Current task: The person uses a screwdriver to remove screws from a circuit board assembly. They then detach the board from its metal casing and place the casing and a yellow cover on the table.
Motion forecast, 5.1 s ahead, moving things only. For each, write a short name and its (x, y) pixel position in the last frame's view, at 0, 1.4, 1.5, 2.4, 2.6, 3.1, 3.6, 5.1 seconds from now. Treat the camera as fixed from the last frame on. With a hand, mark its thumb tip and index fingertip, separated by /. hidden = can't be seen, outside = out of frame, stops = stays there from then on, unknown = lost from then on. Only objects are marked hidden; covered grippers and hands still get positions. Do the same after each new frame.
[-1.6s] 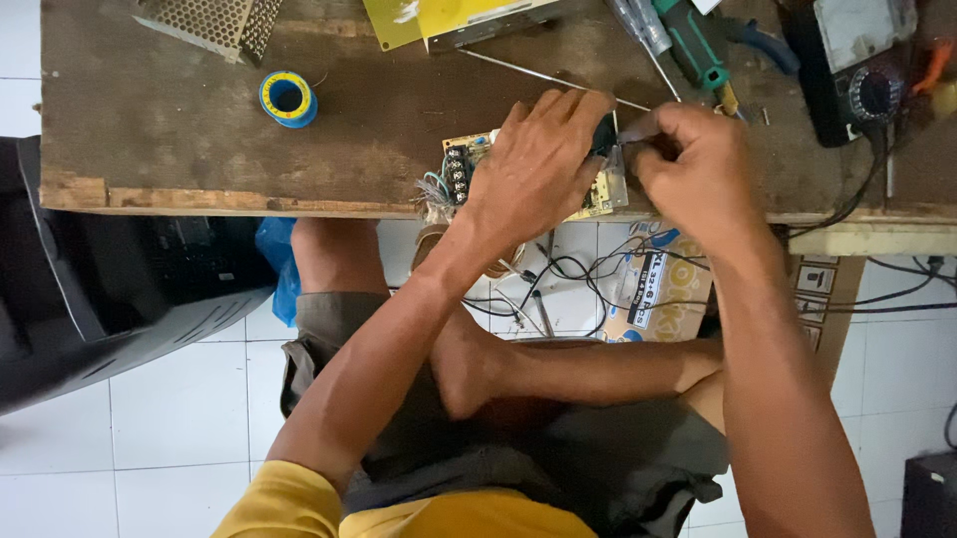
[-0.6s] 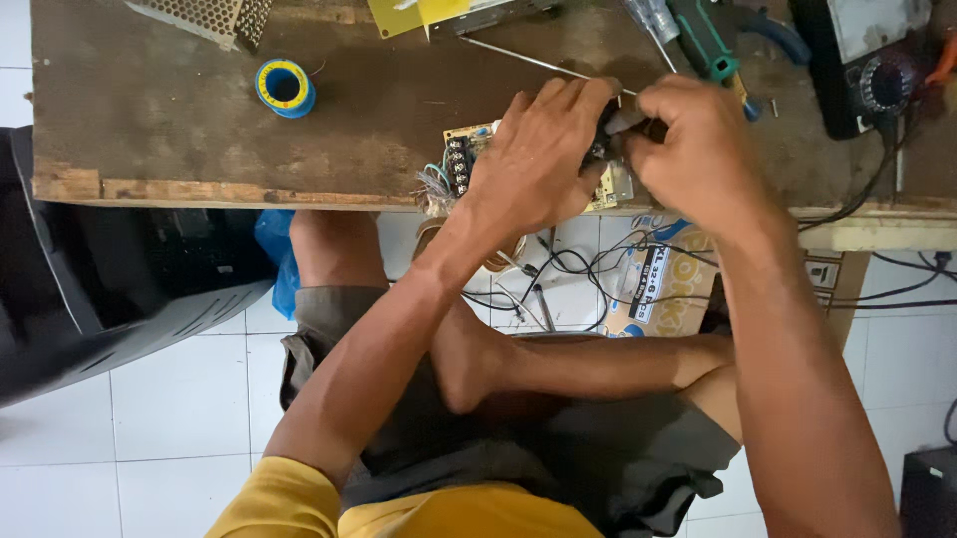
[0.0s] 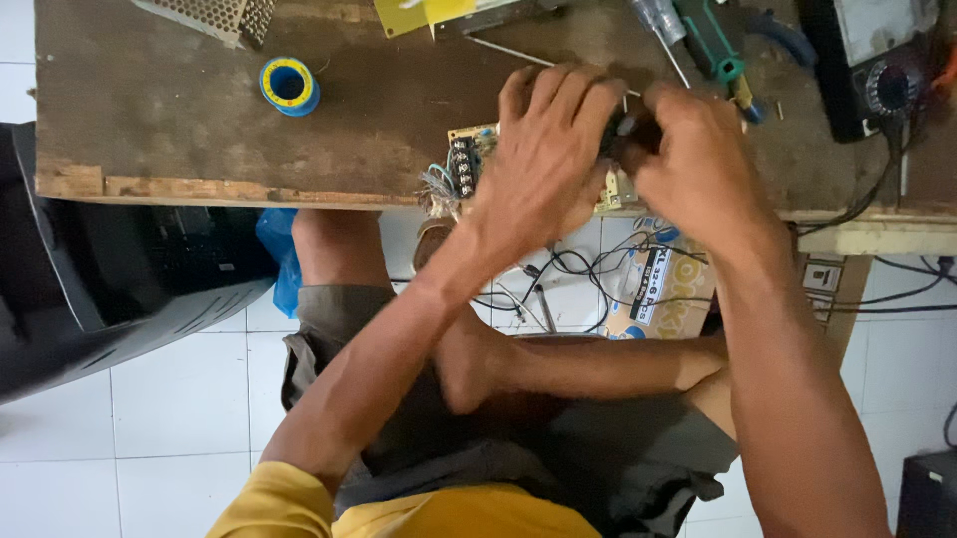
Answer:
power supply circuit board: (535, 169) (540, 165) (542, 166) (539, 170) (529, 176) (522, 179) stops
left hand: (598, 170)/(619, 88) (636, 205)/(606, 148) (632, 202)/(615, 154) (622, 226)/(622, 163) (617, 238)/(613, 175) (611, 229)/(599, 181) (604, 235)/(595, 191) (601, 245)/(573, 184)
right hand: (634, 141)/(643, 137) (637, 159)/(628, 147) (644, 162)/(629, 145) (638, 176)/(634, 149) (635, 201)/(635, 163) (611, 191)/(602, 169) (600, 166)/(604, 161) (604, 166)/(614, 167)

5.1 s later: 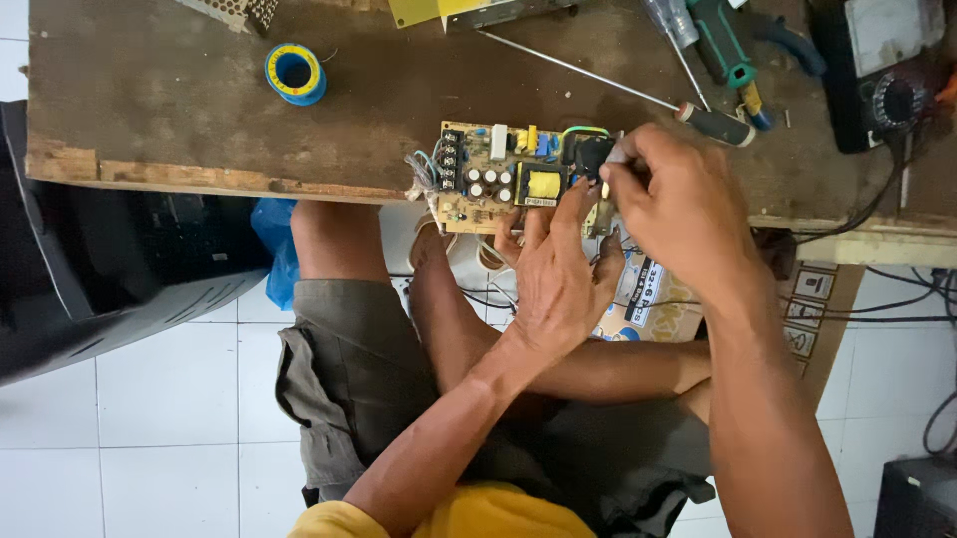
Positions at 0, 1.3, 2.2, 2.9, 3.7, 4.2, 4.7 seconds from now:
power supply circuit board: (528, 179) (525, 182) (529, 180) (529, 179) (519, 180) (531, 178) (575, 169)
left hand: (605, 247)/(581, 185) (607, 248)/(587, 194) (608, 239)/(578, 182) (609, 237)/(582, 182) (541, 249)/(520, 182) (516, 209)/(504, 144) (577, 217)/(537, 183)
right hand: (612, 168)/(622, 170) (610, 172)/(617, 175) (631, 183)/(641, 171) (635, 200)/(641, 192) (625, 204)/(627, 195) (620, 223)/(622, 218) (672, 127)/(671, 118)

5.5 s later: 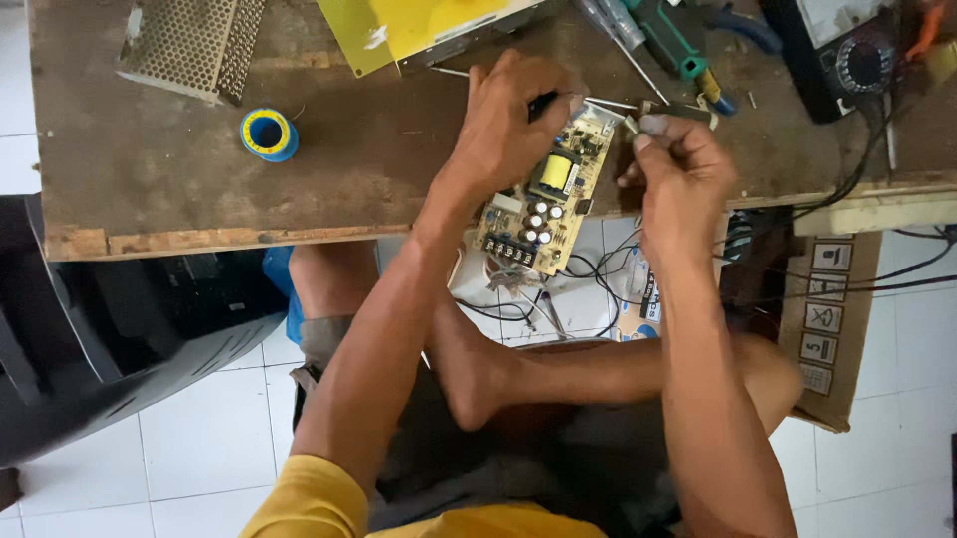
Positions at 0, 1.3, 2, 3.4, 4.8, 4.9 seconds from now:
yellow plastic sheet: (416, 25) (416, 25) outside outside outside outside
left hand: (578, 104)/(587, 85) (545, 83)/(548, 42) (450, 40)/(442, 41) (419, 71)/(402, 50) outside outside
right hand: (641, 139)/(646, 129) (655, 122)/(656, 107) (653, 115)/(655, 85) stops

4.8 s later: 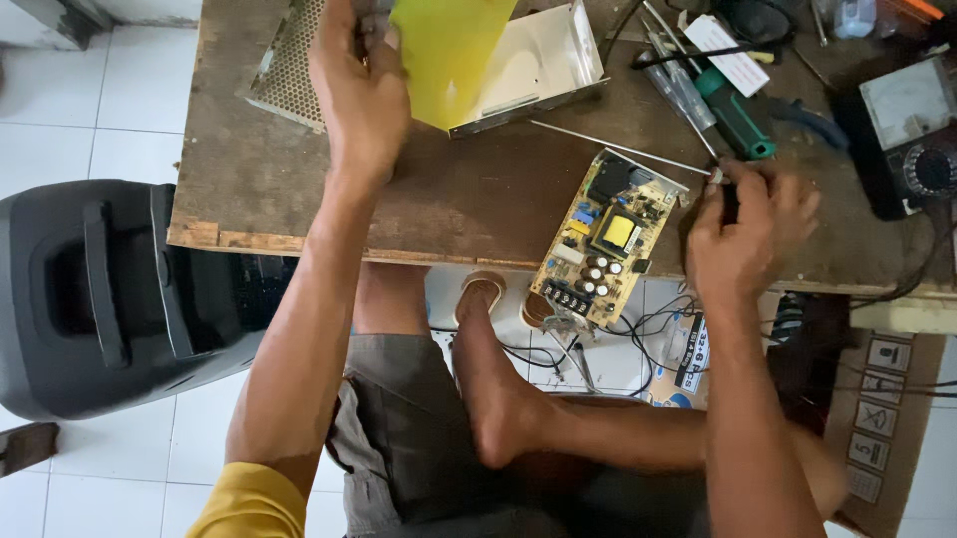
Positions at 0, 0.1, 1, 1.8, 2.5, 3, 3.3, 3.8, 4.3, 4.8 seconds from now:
yellow plastic sheet: (449, 52) (440, 51) (374, 60) (374, 60) (374, 60) (374, 60) (374, 60) (374, 60) (404, 49) (284, 42)
perforated metal cover: (293, 67) (293, 67) (293, 67) (293, 67) (293, 67) (293, 67) (293, 67) (293, 67) (293, 49) (272, 118)
metal casing tray: (526, 67) (526, 67) (524, 67) (531, 89) (547, 117) (538, 111) (488, 105) (471, 145) stops
left hand: (381, 35)/(389, 16) (381, 34)/(388, 12) (486, 108)/(479, 34) (468, 80)/(476, 64) (448, 160)/(497, 127) (461, 121)/(502, 100) (422, 124)/(437, 67) (443, 191)/(416, 181) (383, 58)/(346, 39) (248, 23)/(227, 23)

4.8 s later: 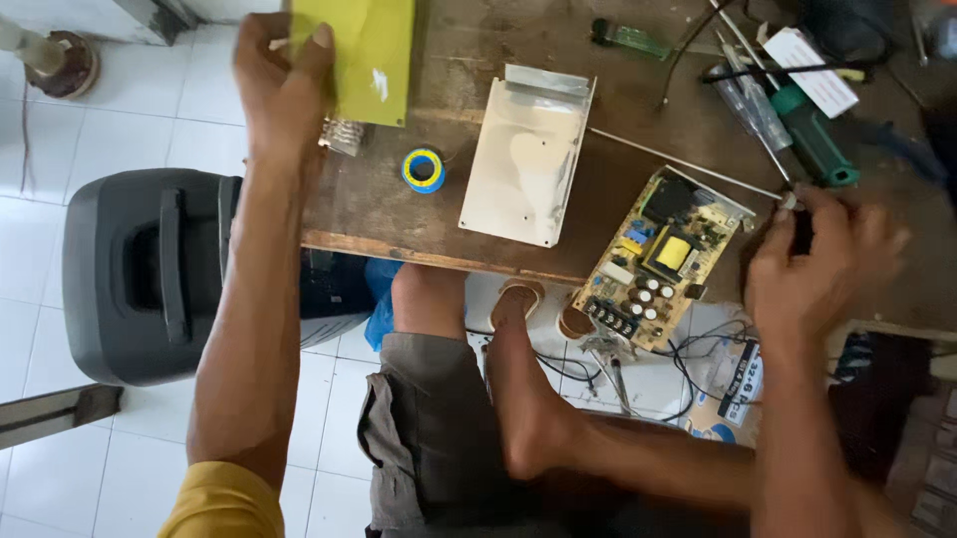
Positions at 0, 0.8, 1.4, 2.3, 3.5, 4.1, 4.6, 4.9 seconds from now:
yellow plastic sheet: (354, 49) (340, 74) (356, 82) (381, 90) stops
perforated metal cover: (338, 123) (363, 113) (394, 105) hidden (435, 94) stops
left hand: (322, 30)/(303, 29) (313, 81)/(302, 85) (315, 83)/(310, 63) outside (602, 82)/(619, 36) (456, 188)/(471, 156) (465, 242)/(448, 255) (466, 200)/(426, 161)

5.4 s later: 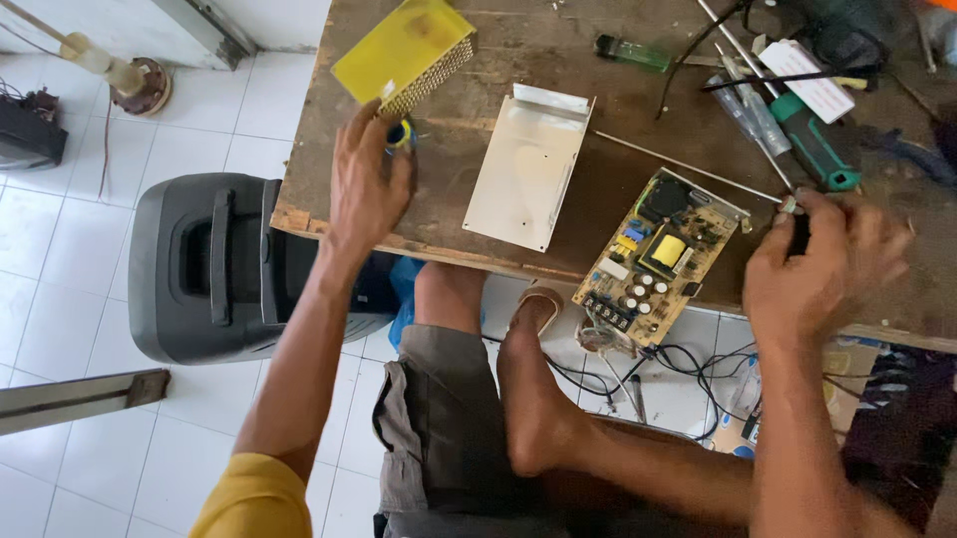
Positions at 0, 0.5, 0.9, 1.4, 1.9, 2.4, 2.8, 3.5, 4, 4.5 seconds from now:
power supply circuit board: (659, 259) (659, 259) (659, 259) (659, 259) (659, 259) (659, 259) (678, 266) (654, 260) stops
yellow plastic sheet: (401, 49) (409, 32) stops
metal casing tray: (528, 167) (535, 159) (489, 135) (445, 167) stops
left hand: (403, 147)/(399, 115) (563, 221)/(517, 170) (489, 204)/(497, 168) (411, 230)/(423, 202) (554, 236)/(564, 210) (612, 255)/(626, 228) (705, 247)/(754, 200) (539, 20)/(539, 21) (641, 93)/(632, 93) (625, 119)/(618, 89)
right hand: (788, 221)/(799, 199) (792, 219)/(803, 198) (787, 221)/(802, 205) (793, 215)/(811, 197) (943, 224)/outside (953, 221)/outside (746, 218)/(765, 174) (749, 226)/(763, 221) (792, 152)/(866, 103) (862, 69)/(842, 60)

